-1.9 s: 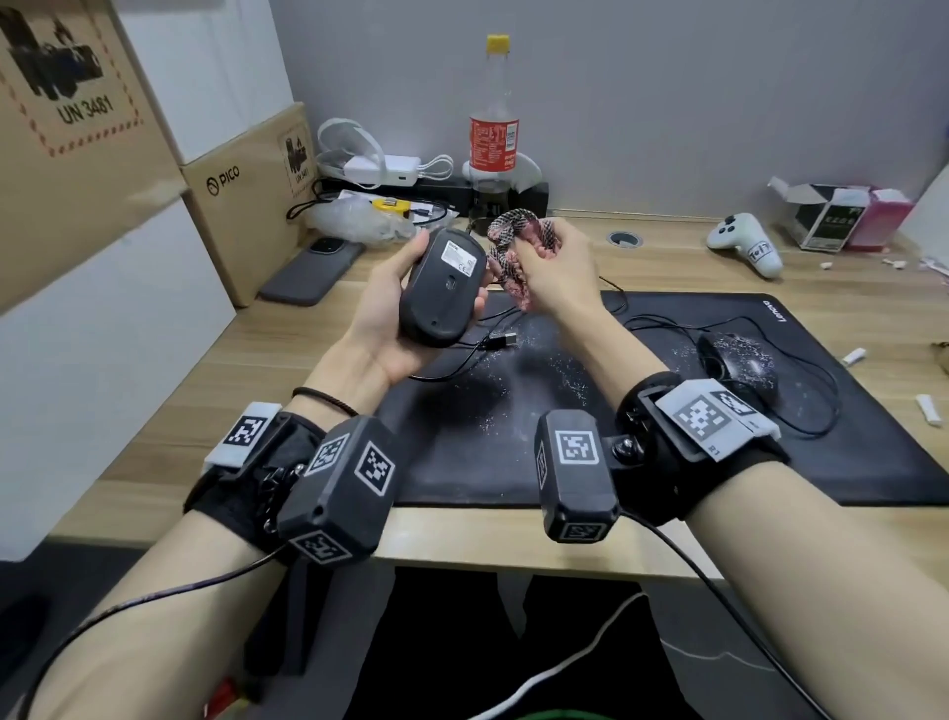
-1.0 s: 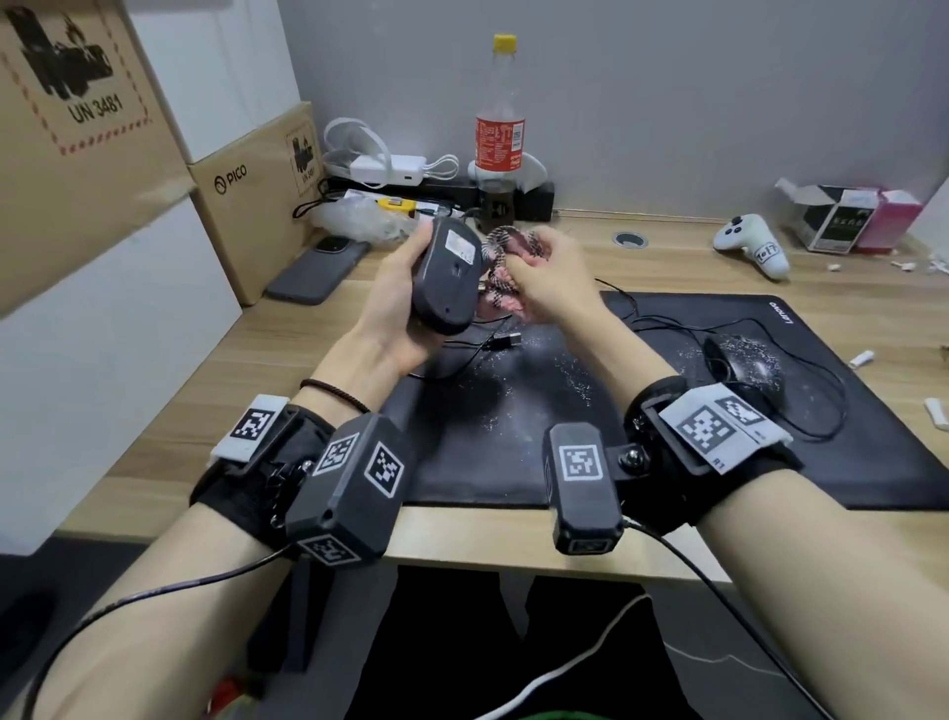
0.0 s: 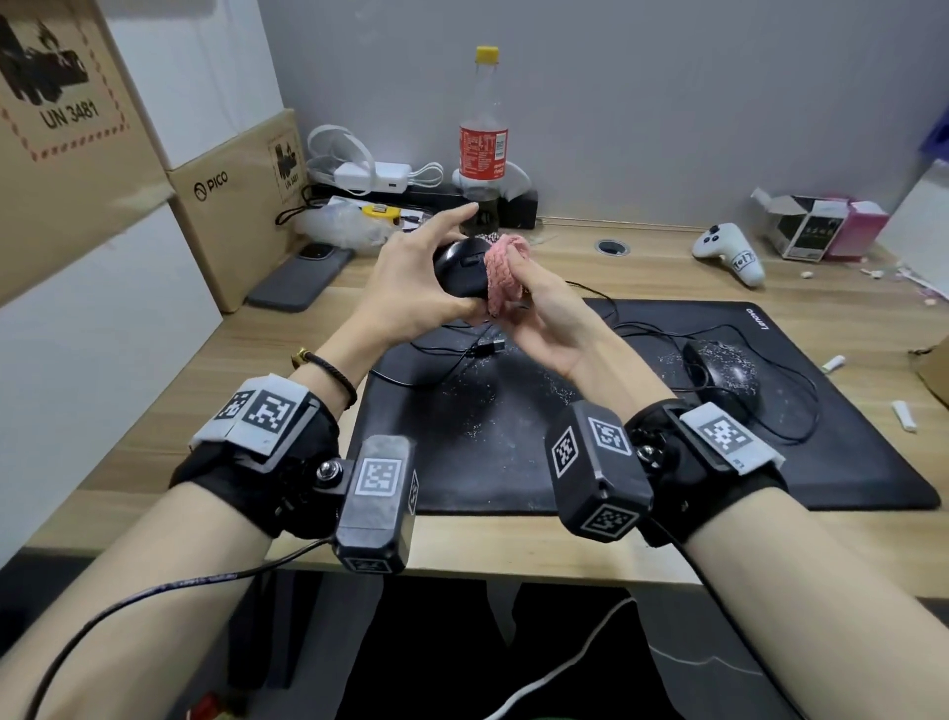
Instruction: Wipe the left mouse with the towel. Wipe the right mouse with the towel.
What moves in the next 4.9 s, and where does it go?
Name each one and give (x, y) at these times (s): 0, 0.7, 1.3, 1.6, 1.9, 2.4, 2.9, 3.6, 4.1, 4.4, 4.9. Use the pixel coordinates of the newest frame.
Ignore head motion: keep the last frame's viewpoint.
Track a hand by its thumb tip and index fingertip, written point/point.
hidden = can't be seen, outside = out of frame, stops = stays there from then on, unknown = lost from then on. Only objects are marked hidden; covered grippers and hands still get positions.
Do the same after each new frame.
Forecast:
black wired mouse: (464, 267) (437, 281) (383, 305) (336, 313) (287, 321) (227, 349) (167, 350) stops
pink towel with checkered trim: (504, 272) (486, 279) (458, 285) (455, 283) (510, 276) (509, 282) (449, 256) (523, 258) (440, 248) (444, 257) (539, 262)
left hand: (486, 310)/(477, 209) (468, 318)/(459, 221) (429, 339)/(425, 244) (387, 340)/(371, 248) (337, 342)/(304, 253) (270, 349)/(300, 289) (404, 279)/(401, 291) (247, 272)/(243, 285) (390, 260)/(405, 260) (392, 253)/(385, 273) (237, 265)/(247, 268)
right hand: (503, 250)/(481, 250) (489, 242)/(447, 263) (440, 261)/(433, 285) (454, 256)/(447, 285) (518, 257)/(510, 280) (506, 260)/(507, 270) (447, 223)/(438, 247) (534, 239)/(524, 263) (425, 221)/(424, 236) (444, 230)/(442, 256) (543, 244)/(544, 265)

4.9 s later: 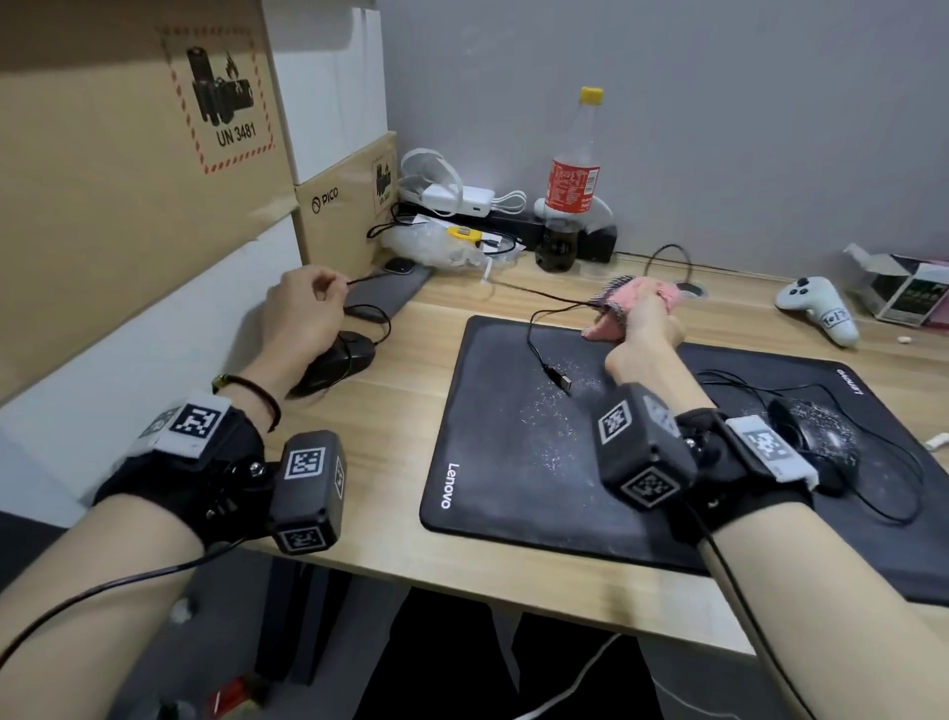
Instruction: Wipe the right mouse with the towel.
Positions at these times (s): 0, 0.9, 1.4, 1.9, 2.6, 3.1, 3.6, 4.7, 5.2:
pink towel with checkered trim: (629, 301) (651, 307) (518, 279) (599, 298) (502, 298) (531, 293) (547, 294) (526, 302) (519, 310)
left hand: (344, 276)/(350, 279) (338, 290)/(349, 308) (477, 292)/(487, 295) (336, 284)/(354, 294) (481, 261)/(498, 250) (497, 289)/(473, 330) (366, 288)/(373, 314) (489, 289)/(496, 298) (487, 292)/(489, 310)
right hand: (637, 284)/(633, 304) (669, 284)/(661, 312) (518, 249)/(510, 266) (616, 269)/(612, 293) (497, 267)/(484, 281) (532, 261)/(522, 280) (554, 262)/(546, 279) (513, 279)/(496, 292) (499, 291)/(489, 291)

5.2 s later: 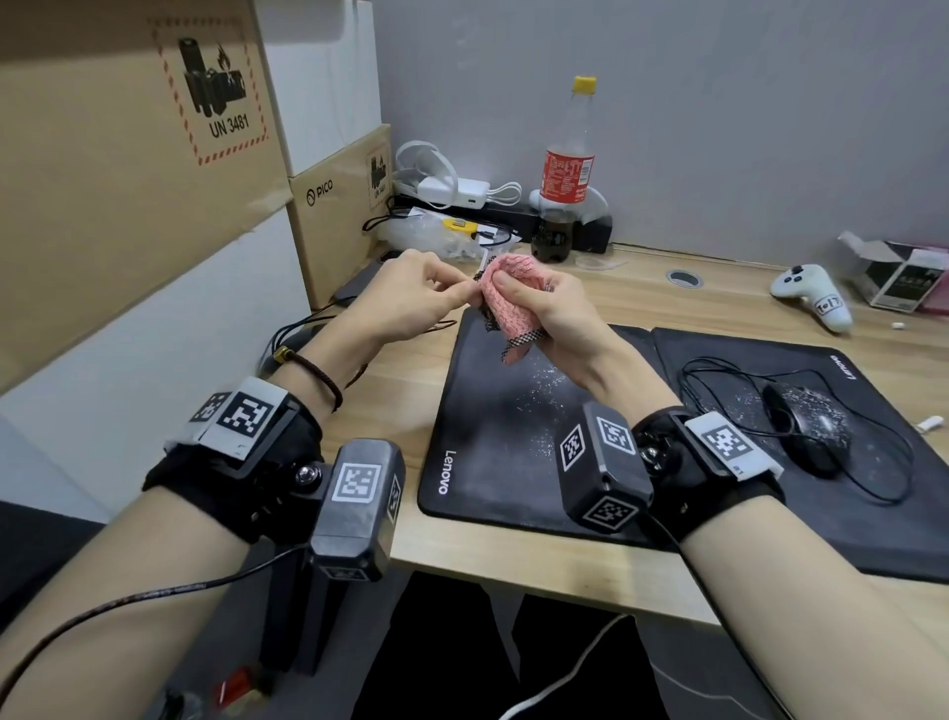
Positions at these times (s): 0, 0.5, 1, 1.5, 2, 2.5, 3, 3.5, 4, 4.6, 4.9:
black wired mouse: (807, 426) (807, 426) (807, 426) (807, 426) (807, 426) (807, 426) (807, 426) (807, 426) (807, 426) (826, 377) (776, 337)
pink towel with checkered trim: (513, 298) (519, 309) (524, 315) (530, 306) (494, 313) (529, 307) (527, 319) (674, 335) (908, 401) (883, 390) (845, 362)
left hand: (481, 280)/(484, 298) (471, 286)/(476, 302) (492, 291)/(489, 302) (467, 272)/(464, 286) (476, 276)/(484, 305) (372, 270)/(384, 280) (411, 302)/(416, 260) (620, 348)/(642, 319) (774, 379)/(782, 361) (800, 344)/(825, 341) (765, 310)/(761, 308)
right hand: (493, 280)/(483, 280) (501, 288)/(495, 290) (509, 288)/(499, 294) (527, 275)/(513, 284) (479, 293)/(468, 290) (534, 286)/(531, 290) (523, 293)/(513, 295) (663, 314)/(655, 311) (914, 379)/(916, 376) (894, 366)/(873, 359) (849, 339)/(836, 326)

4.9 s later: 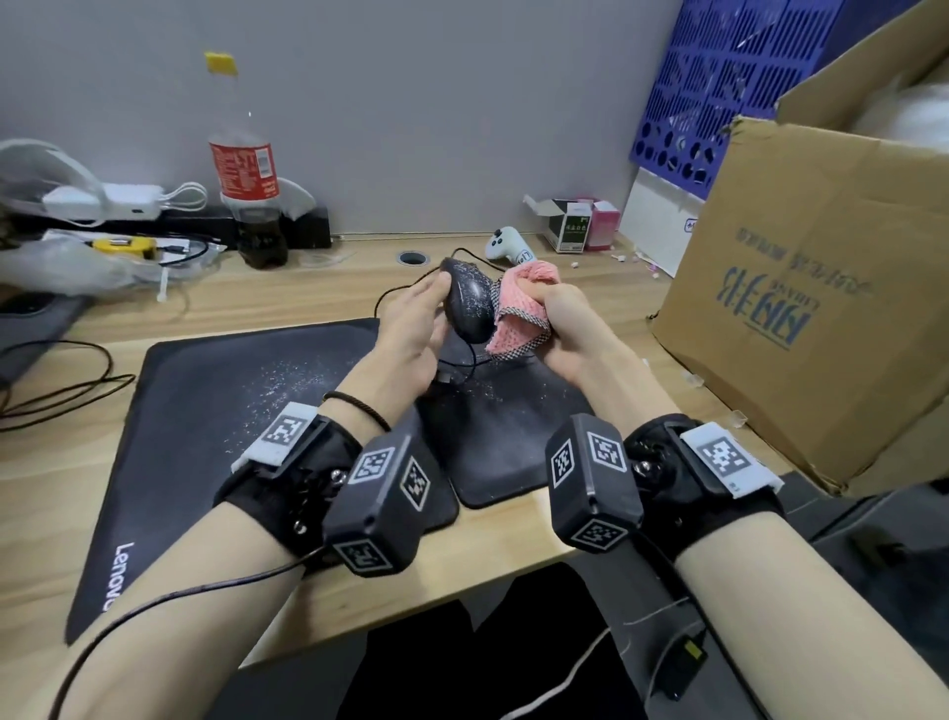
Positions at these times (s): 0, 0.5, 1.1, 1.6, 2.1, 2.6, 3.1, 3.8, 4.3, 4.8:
black wired mouse: (470, 300) (387, 319) (386, 309) (495, 310) (463, 291) (460, 280) (438, 272) (296, 282) (240, 308) (244, 310)
pink towel with checkered trim: (520, 309) (475, 324) (428, 286) (539, 296) (533, 328) (515, 330) (494, 330) (357, 301) (315, 363) (279, 325)
left hand: (449, 279)/(452, 276) (378, 296)/(405, 302) (378, 278)/(407, 288) (502, 280)/(520, 284) (457, 264)/(474, 260) (456, 252)/(476, 237) (438, 242)/(455, 231) (291, 257)/(285, 239) (221, 279)/(243, 282) (235, 281)/(268, 291)
right hand: (515, 289)/(508, 280) (460, 306)/(459, 295) (428, 238)/(410, 252) (511, 264)/(524, 256) (506, 308)/(517, 296) (500, 296)/(505, 296) (473, 292)/(480, 293) (316, 263)/(327, 258) (274, 362)/(273, 346) (249, 310)/(251, 295)

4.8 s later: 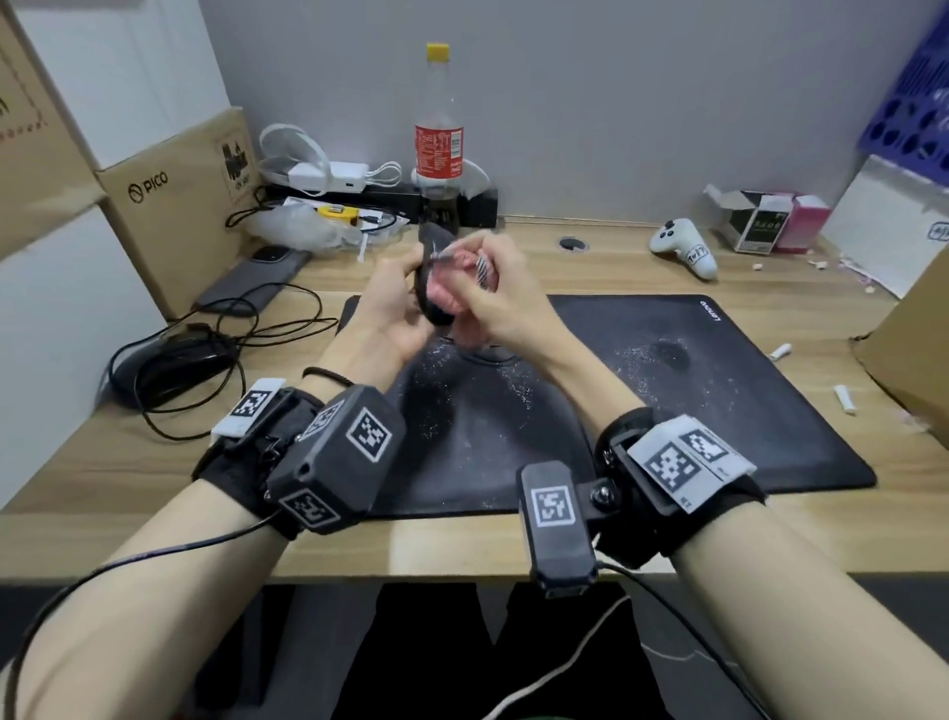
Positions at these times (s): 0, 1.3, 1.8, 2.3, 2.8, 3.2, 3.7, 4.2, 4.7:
black wired mouse: (434, 273) (463, 270) (449, 278) (408, 278) (427, 271) (432, 257) (415, 258) (443, 277) (446, 282)
pink towel with checkered trim: (463, 290) (509, 284) (497, 288) (455, 281) (477, 258) (481, 246) (462, 272) (495, 264) (489, 250)
left hand: (431, 247)/(458, 258) (463, 240)/(487, 237) (447, 252)/(462, 252) (410, 255)/(426, 261) (420, 247)/(439, 251) (432, 233)/(448, 231) (421, 233)/(434, 241) (448, 252)/(467, 247) (444, 258)/(463, 249)
right hand: (441, 273)/(444, 260) (498, 260)/(500, 248) (484, 265)/(482, 251) (440, 258)/(438, 245) (464, 227)/(461, 215) (472, 213)/(472, 202) (453, 242)/(450, 236) (478, 230)/(487, 218) (468, 217)/(464, 209)

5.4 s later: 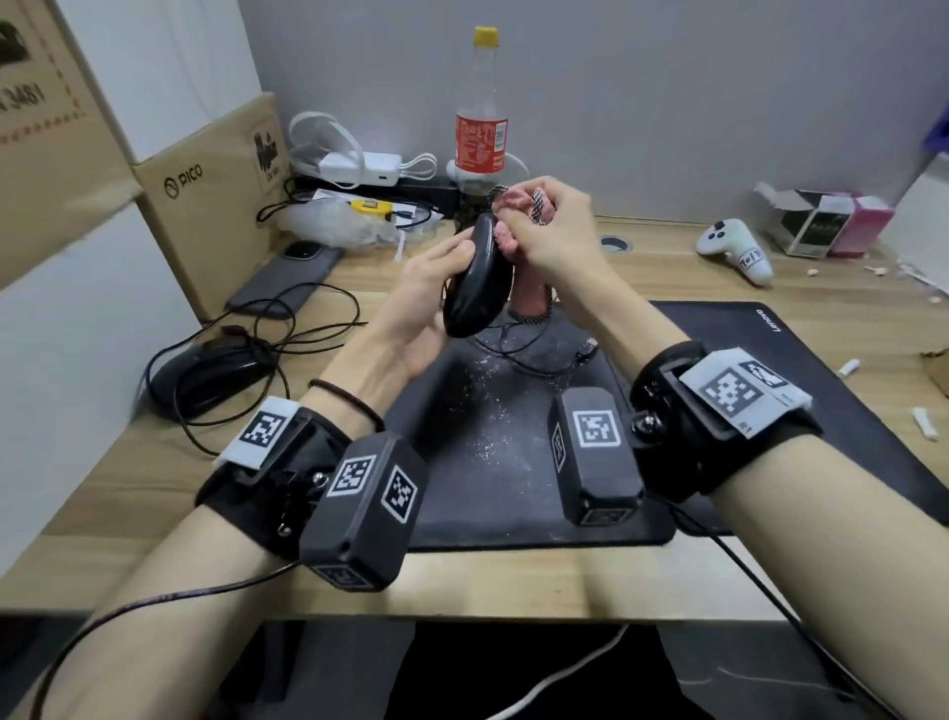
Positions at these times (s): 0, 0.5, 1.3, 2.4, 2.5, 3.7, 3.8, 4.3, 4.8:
black wired mouse: (477, 278) (469, 265) (470, 268) (461, 272) (460, 272) (505, 293) (497, 291) (472, 286) (445, 230)
pink towel with checkered trim: (523, 248) (505, 273) (502, 236) (486, 234) (490, 241) (510, 234) (509, 232) (481, 265) (500, 332)
left hand: (475, 251)/(497, 233) (465, 235)/(487, 241) (460, 241)/(487, 244) (455, 243)/(484, 242) (452, 243)/(479, 243) (494, 258)/(500, 260) (490, 251)/(499, 259) (458, 239)/(483, 262) (425, 195)/(446, 216)
right hand: (496, 210)/(498, 204) (475, 241)/(484, 235) (489, 208)/(472, 209) (492, 225)/(481, 215) (477, 240)/(481, 224) (517, 231)/(501, 209) (511, 237)/(490, 207) (492, 277)/(468, 278) (517, 333)/(494, 340)

